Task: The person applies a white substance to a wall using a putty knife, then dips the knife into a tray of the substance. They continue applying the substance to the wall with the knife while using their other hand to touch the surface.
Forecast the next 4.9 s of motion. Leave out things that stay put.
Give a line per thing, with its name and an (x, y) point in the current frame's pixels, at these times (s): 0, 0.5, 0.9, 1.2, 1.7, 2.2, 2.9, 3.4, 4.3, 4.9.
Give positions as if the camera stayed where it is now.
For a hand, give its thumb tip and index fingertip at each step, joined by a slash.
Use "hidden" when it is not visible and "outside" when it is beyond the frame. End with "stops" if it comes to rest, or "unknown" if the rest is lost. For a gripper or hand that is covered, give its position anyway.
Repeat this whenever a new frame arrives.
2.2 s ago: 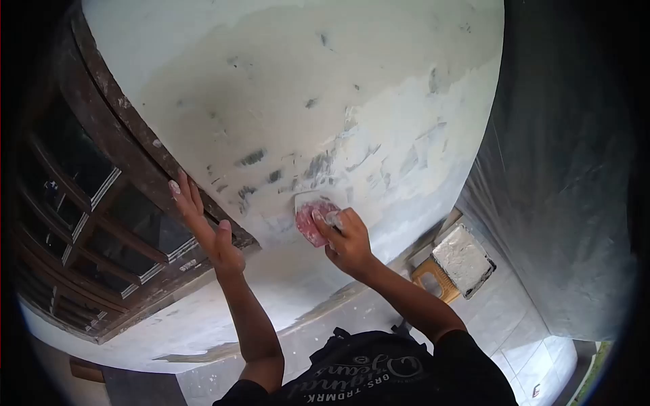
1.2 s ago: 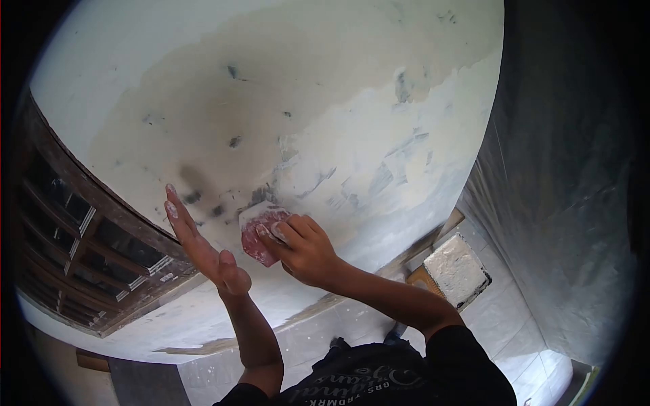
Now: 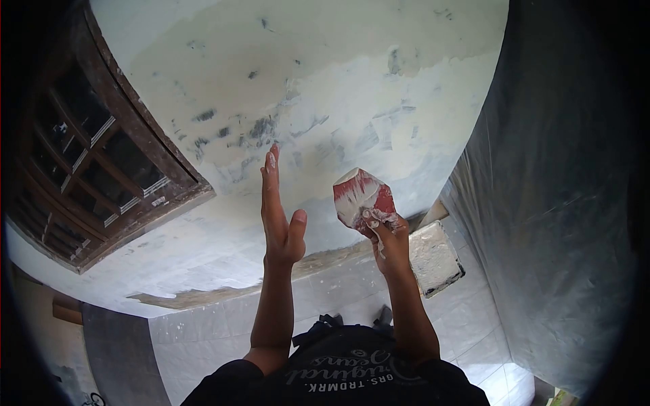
red putty knife: (364, 201) (338, 156) (288, 101) (288, 129) (282, 112) (278, 109) (288, 154) (287, 169) (279, 115) (290, 135)
left hand: (302, 207)/(269, 154) (284, 185)/(246, 141) (236, 177)/(211, 133) (228, 174)/(208, 130) (230, 177)/(210, 129) (232, 179)/(209, 131) (232, 180)/(208, 132) (230, 182)/(207, 135) (236, 184)/(213, 135) (243, 185)/(220, 135)
right hand: (368, 216)/(367, 204) (345, 170)/(339, 142) (297, 127)/(283, 98) (292, 151)/(282, 127) (289, 136)/(275, 108) (286, 132)/(270, 103) (291, 172)/(282, 145) (289, 184)/(281, 161) (285, 137)/(275, 109) (292, 154)/(287, 126)

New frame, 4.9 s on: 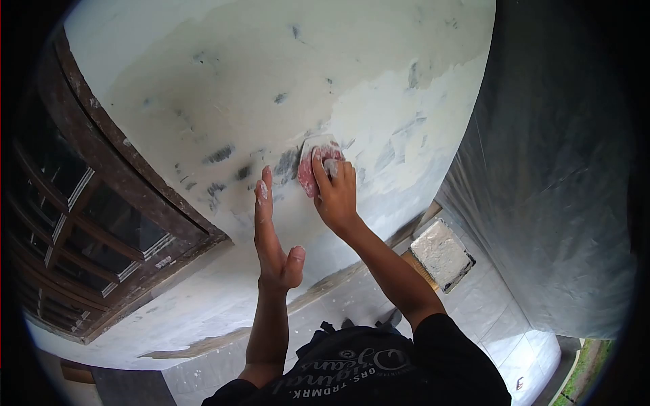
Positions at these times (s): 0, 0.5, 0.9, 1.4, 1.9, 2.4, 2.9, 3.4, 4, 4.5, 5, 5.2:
red putty knife: (318, 165) (315, 163) (319, 147) (385, 195) (378, 195) (307, 138) (274, 136) (285, 196) (324, 101) (306, 155) (318, 108) (303, 136)
left hand: (302, 241)/(258, 180) (298, 243)/(254, 185) (297, 244)/(252, 185) (329, 239)/(291, 179) (340, 233)/(300, 174) (282, 268)/(221, 201) (235, 287)/(173, 225) (250, 288)/(190, 218) (282, 279)/(221, 208) (297, 282)/(233, 199) unknown
right hand: (320, 186)/(316, 156) (317, 177)/(310, 150) (323, 166)/(317, 133) (383, 214)/(388, 193) (386, 211)/(383, 197) (310, 173)/(310, 135) (275, 172)/(270, 131) (292, 220)/(284, 193) (316, 132)/(325, 96) (308, 188)/(309, 153) (316, 142)/(321, 105) (304, 170)/(303, 134)

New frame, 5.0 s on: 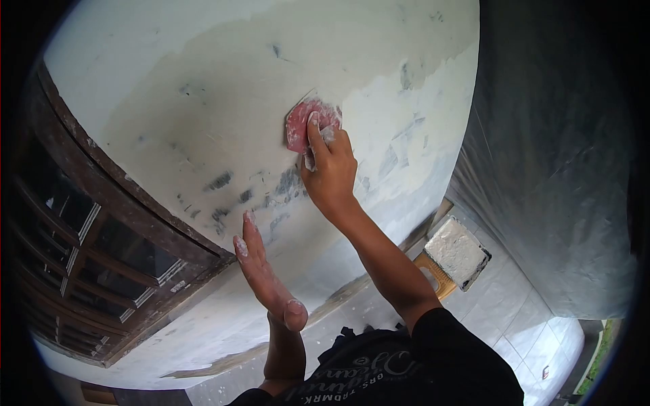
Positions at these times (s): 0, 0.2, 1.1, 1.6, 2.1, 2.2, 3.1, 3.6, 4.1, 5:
red putty knife: (311, 124) (300, 154) (313, 188) (299, 167) (374, 216) (389, 215) (480, 239) (448, 245) (438, 244) (452, 237)
right hand: (313, 157)/(313, 121) (305, 186)/(299, 152) (316, 210)/(313, 183) (306, 195)/(299, 165) (376, 233)/(373, 225) (392, 233)/(388, 224) (482, 244)/(481, 240) (451, 247)/(451, 246) (440, 246)/(441, 244) (452, 239)/(453, 239)

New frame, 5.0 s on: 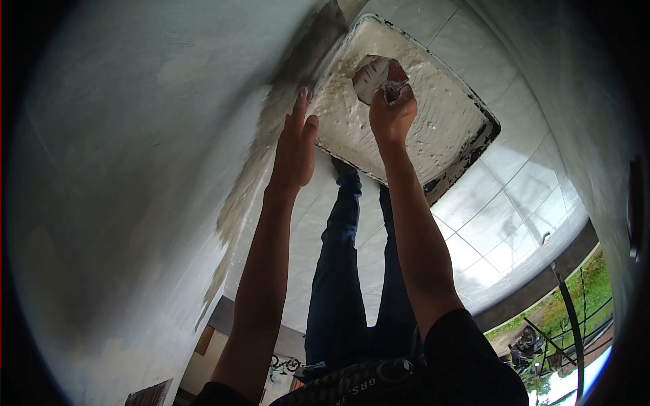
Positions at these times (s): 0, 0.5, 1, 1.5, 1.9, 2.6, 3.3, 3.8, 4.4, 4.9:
red putty knife: (379, 80) (370, 68) (360, 84) (352, 112) (329, 177) hidden hidden hidden hidden hidden
left hand: (313, 117)/(302, 90) (319, 106)/(309, 79) (322, 107)/(310, 78) (299, 106)/(293, 75) outside/(46, 315) unknown
right hand: (382, 88)/(387, 86) (373, 74)/(378, 70) (364, 93)/(365, 89) (359, 117)/(355, 108) (384, 216)/(359, 166) unknown

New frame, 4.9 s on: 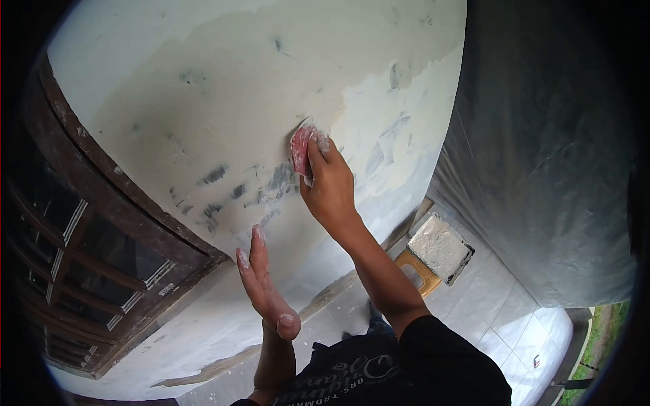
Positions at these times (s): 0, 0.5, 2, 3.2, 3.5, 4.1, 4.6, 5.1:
red putty knife: (305, 147) (310, 140) (318, 134) (293, 161) (345, 147) (346, 132) (332, 174) (324, 191)
left hand: (293, 323)/(235, 242) (306, 328)/(246, 242) unknown
right hand: (308, 174)/(312, 140) (310, 169)/(320, 133) (324, 154)/(326, 126) (298, 186)/(305, 145) (324, 173)/(343, 134) (325, 161)/(343, 123) (328, 191)/(336, 151) (329, 205)/(326, 176)

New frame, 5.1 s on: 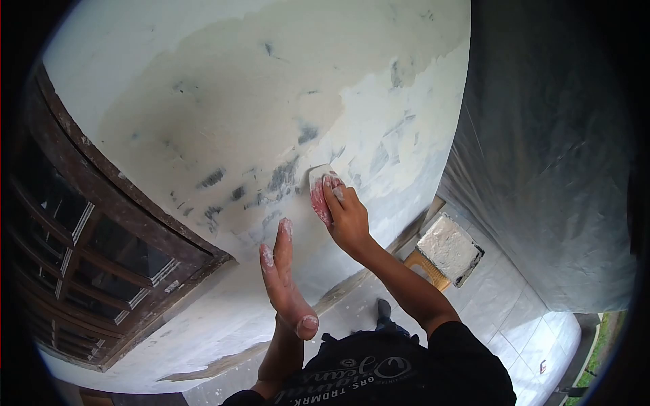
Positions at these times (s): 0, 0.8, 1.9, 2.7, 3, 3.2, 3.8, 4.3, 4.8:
red putty knife: (324, 193) (339, 145) (334, 131) (327, 152) (330, 120) (323, 133) (324, 161) (313, 162) (312, 153)
left hand: (315, 333)/(256, 239) (325, 317)/(266, 227) (328, 307)/(271, 217) unknown
right hand: (330, 207)/(325, 177) (337, 166)/(336, 132) (332, 152)/(332, 120) (329, 164)/(326, 135) (329, 142)/(328, 107) (327, 148)/(325, 120) (326, 174)/(323, 147) (315, 177)/(312, 150) (314, 176)/(314, 141)

